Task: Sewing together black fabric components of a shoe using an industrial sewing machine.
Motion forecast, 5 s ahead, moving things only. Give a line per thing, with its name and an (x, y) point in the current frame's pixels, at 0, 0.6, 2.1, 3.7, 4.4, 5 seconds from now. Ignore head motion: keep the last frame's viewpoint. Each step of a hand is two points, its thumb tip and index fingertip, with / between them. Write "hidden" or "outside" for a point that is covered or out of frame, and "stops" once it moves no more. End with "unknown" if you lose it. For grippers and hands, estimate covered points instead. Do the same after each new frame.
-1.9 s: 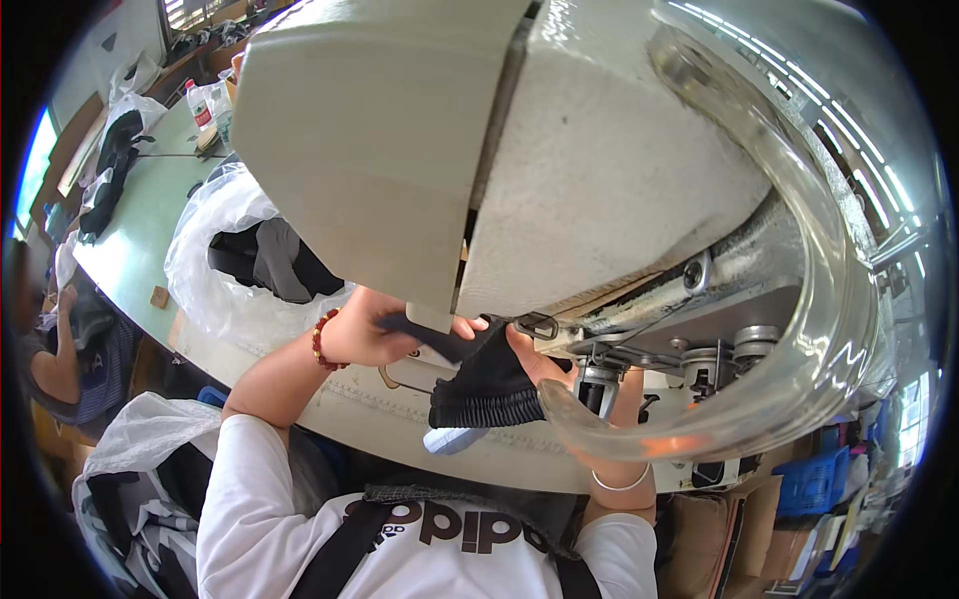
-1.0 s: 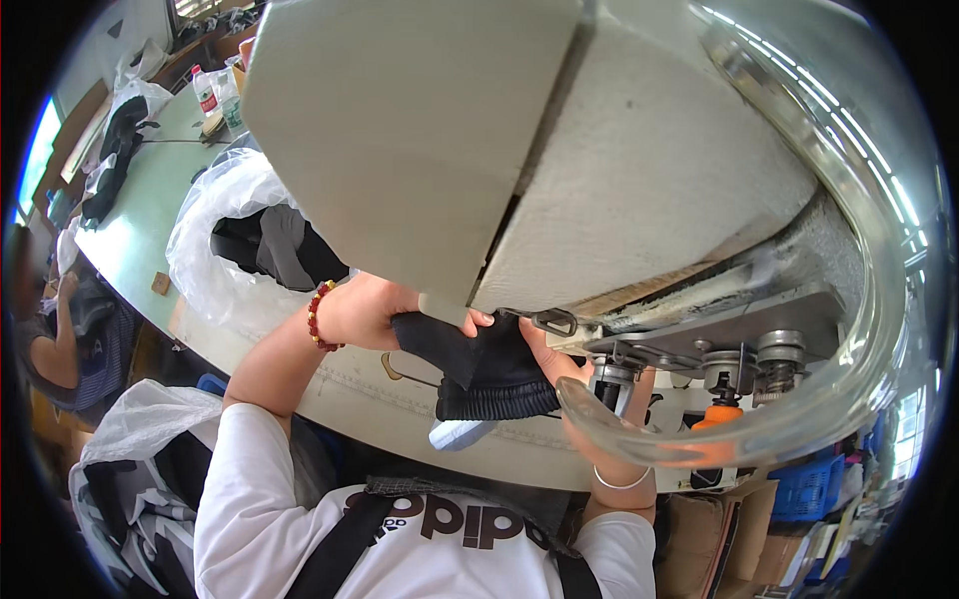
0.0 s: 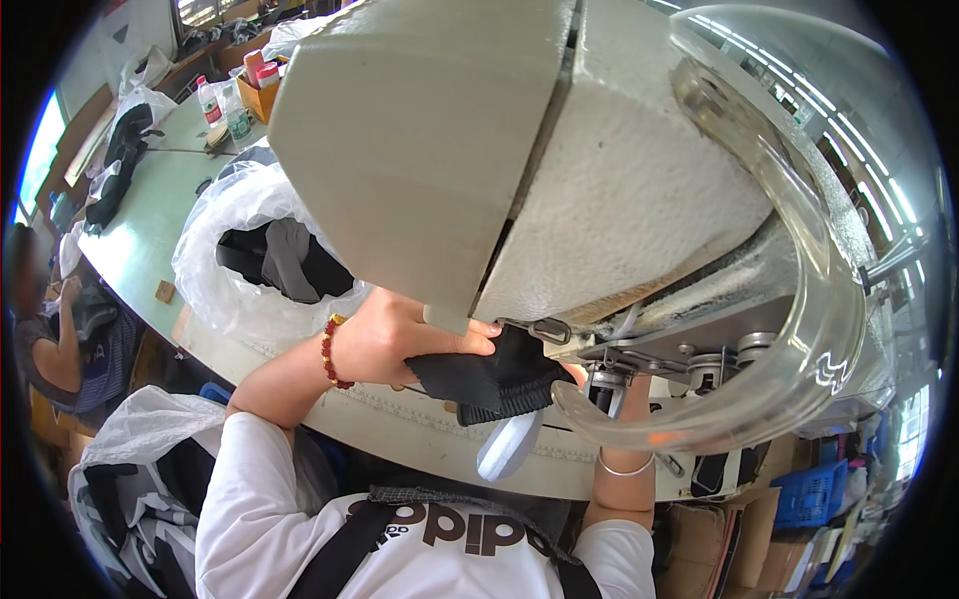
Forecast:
black and grey fabric shoe upper: (498, 377) (513, 376) (518, 355) (482, 366) (484, 363) (501, 362)
left hand: (444, 371)/(479, 346) (461, 394)/(489, 347) (470, 400)/(507, 388) (439, 386)/(472, 375) (418, 361)/(462, 357) (444, 379)/(467, 377)
right hand: (587, 377)/(594, 353) (575, 409)/(583, 393) (491, 428)/(490, 424) (514, 398)/(499, 403) (518, 389)/(508, 399) (511, 386)/(507, 392)

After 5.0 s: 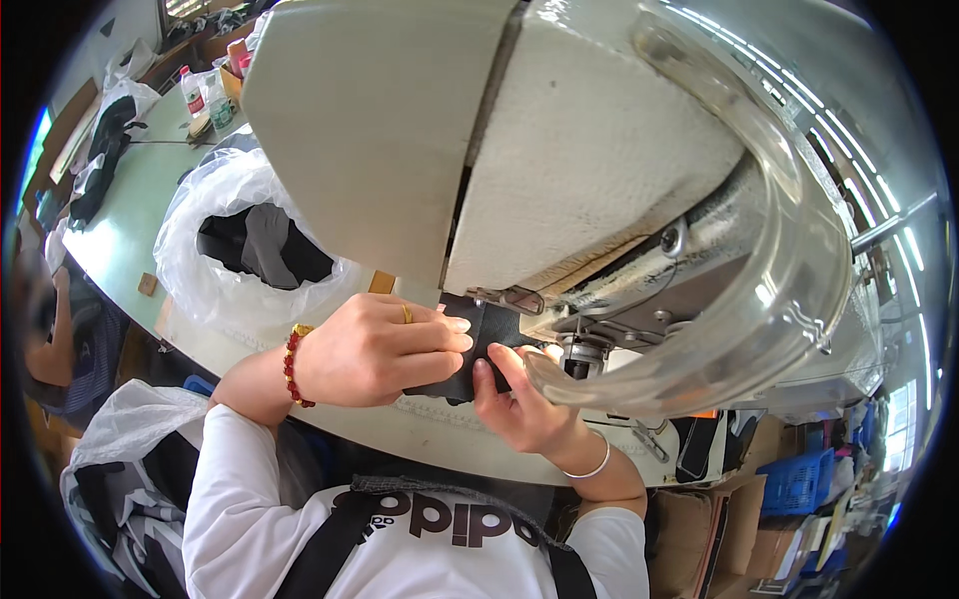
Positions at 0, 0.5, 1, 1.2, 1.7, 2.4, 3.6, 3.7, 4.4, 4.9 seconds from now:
black and grey fabric shoe upper: (479, 344) (474, 347) (473, 340) (468, 335) (469, 327) (477, 330) (471, 333) (471, 331) (479, 325) (483, 324)
left hand: (422, 362)/(445, 359) (414, 353)/(450, 347) (435, 352)/(455, 341) (440, 326)/(455, 314) (440, 361)/(452, 349) (441, 349)/(453, 339) (439, 332)/(451, 322) (440, 328)/(452, 319) (435, 331)/(457, 323) (456, 331)/(465, 326)
right hand: (491, 369)/(486, 375) (502, 350)/(485, 352) (515, 338)/(500, 331) (512, 341)/(500, 332) (489, 332)/(483, 342) (505, 351)/(490, 330) (519, 305)/(515, 325) (498, 313)/(507, 348) (519, 344)/(512, 326) (497, 345)/(491, 324)

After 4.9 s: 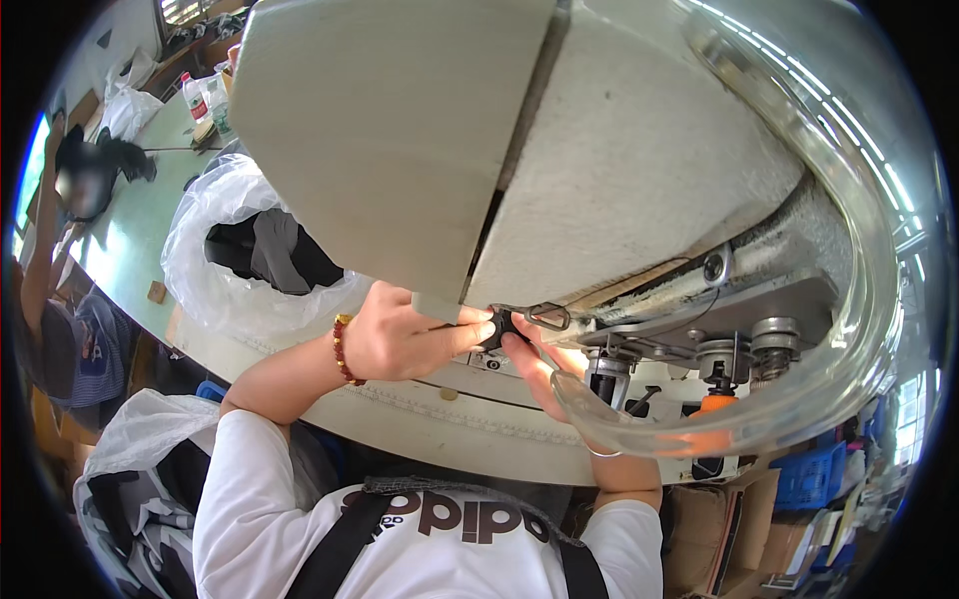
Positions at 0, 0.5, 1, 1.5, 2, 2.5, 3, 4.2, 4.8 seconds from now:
right hand: (514, 346)/(507, 324) (504, 358)/(494, 326) (500, 362)/(497, 329) (510, 355)/(506, 334) (512, 354)/(511, 338) (520, 358)/(520, 341) (522, 361)/(522, 342) (532, 366)/(530, 347) (531, 364)/(528, 344)

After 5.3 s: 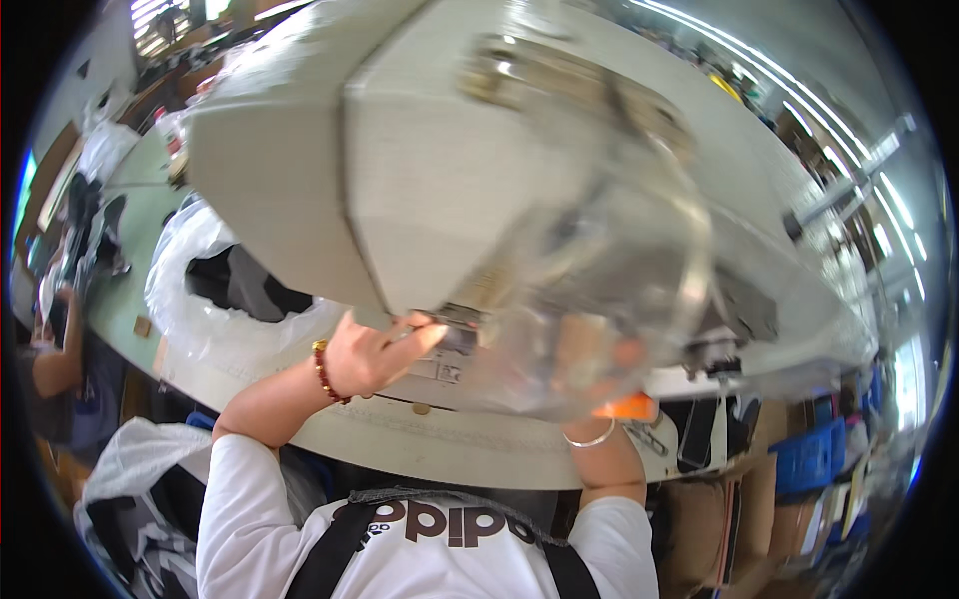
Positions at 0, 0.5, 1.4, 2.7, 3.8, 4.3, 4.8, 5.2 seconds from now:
black and grey fabric shoe upper: (450, 332) (416, 325) (486, 272) (476, 272) (447, 277) (515, 289) (548, 295) (523, 428)
left hand: (419, 339)/(429, 326) (401, 311)/(412, 308) (392, 295)/(402, 298) (435, 286)/(456, 246) (418, 287)/(435, 265) (418, 255)/(419, 245) (395, 267)/(392, 256) (449, 473)/(466, 398)
right hand: (486, 366)/(482, 349) (451, 453)/(456, 433) (581, 399)/(565, 408) (618, 400)/(601, 412) (627, 375)/(606, 377) (527, 324)/(535, 288) (579, 270)/(594, 247) (496, 465)/(555, 402)

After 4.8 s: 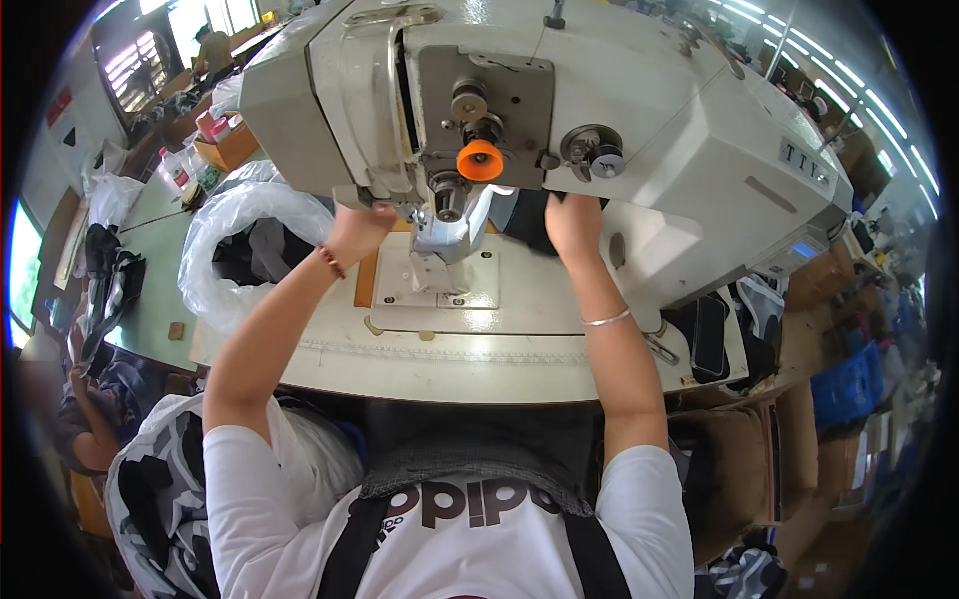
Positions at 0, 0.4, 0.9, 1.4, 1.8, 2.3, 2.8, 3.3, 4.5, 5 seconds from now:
black and grey fabric shoe upper: (524, 219) (502, 313) (460, 315) (430, 337) (416, 363) (482, 361) (478, 352) (450, 341) (565, 360) (509, 315)
left hand: (389, 220)/(386, 212) (446, 375)/(449, 295) (418, 356)/(424, 341) (360, 362)/(375, 322) (330, 381)/(364, 331) (444, 322)/(455, 316) (459, 320)/(469, 310) (443, 304)/(445, 277) (515, 369)/(531, 324) (492, 283)/(518, 302)
right hand: (548, 192)/(557, 170) (485, 356)/(524, 282) (573, 334)/(581, 324) (577, 318)/(591, 303) (535, 366)/(510, 353) (530, 346)/(523, 302) (541, 309)/(535, 290) (596, 328)/(599, 300) (621, 335)/(602, 313) (480, 415)/(491, 350)

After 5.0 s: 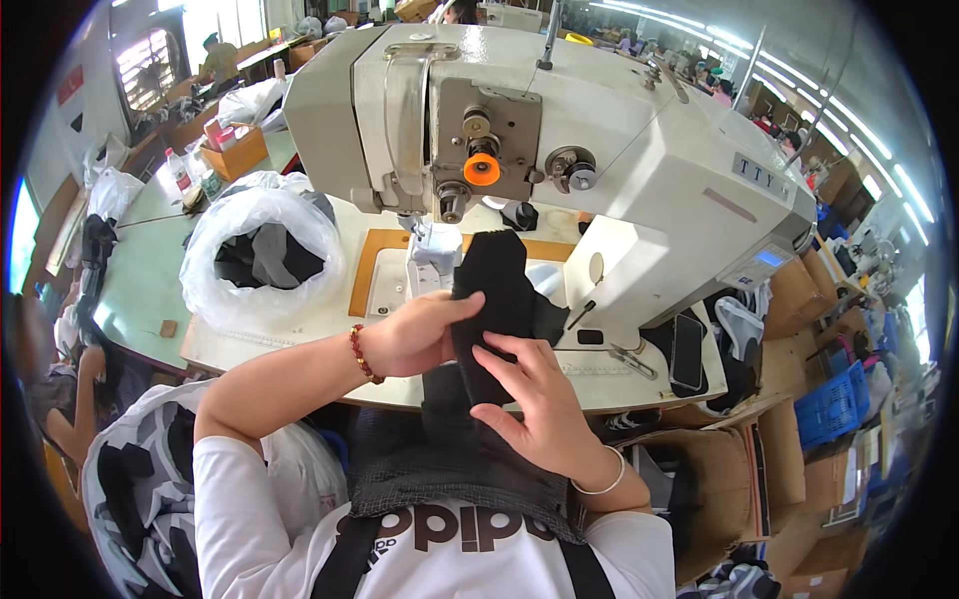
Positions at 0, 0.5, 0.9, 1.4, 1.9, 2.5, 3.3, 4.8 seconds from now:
black and grey fabric shoe upper: (498, 317) (470, 347) (498, 350) (512, 363) (532, 415) (524, 410) (516, 405) (498, 360)
left hand: (482, 290)/(505, 311) (437, 253)/(467, 277) (452, 267)/(479, 290) (473, 308)/(489, 309) (498, 452)/(542, 422) (538, 478)/(573, 452) (525, 468)/(551, 451) (485, 363)/(499, 373)
right hand: (468, 407)/(481, 346) (561, 361)/(565, 331) (570, 387)/(586, 379) (590, 388)/(603, 378) (562, 389)/(560, 381) (558, 380)/(574, 378) (553, 368)/(569, 361) (517, 324)/(516, 306)

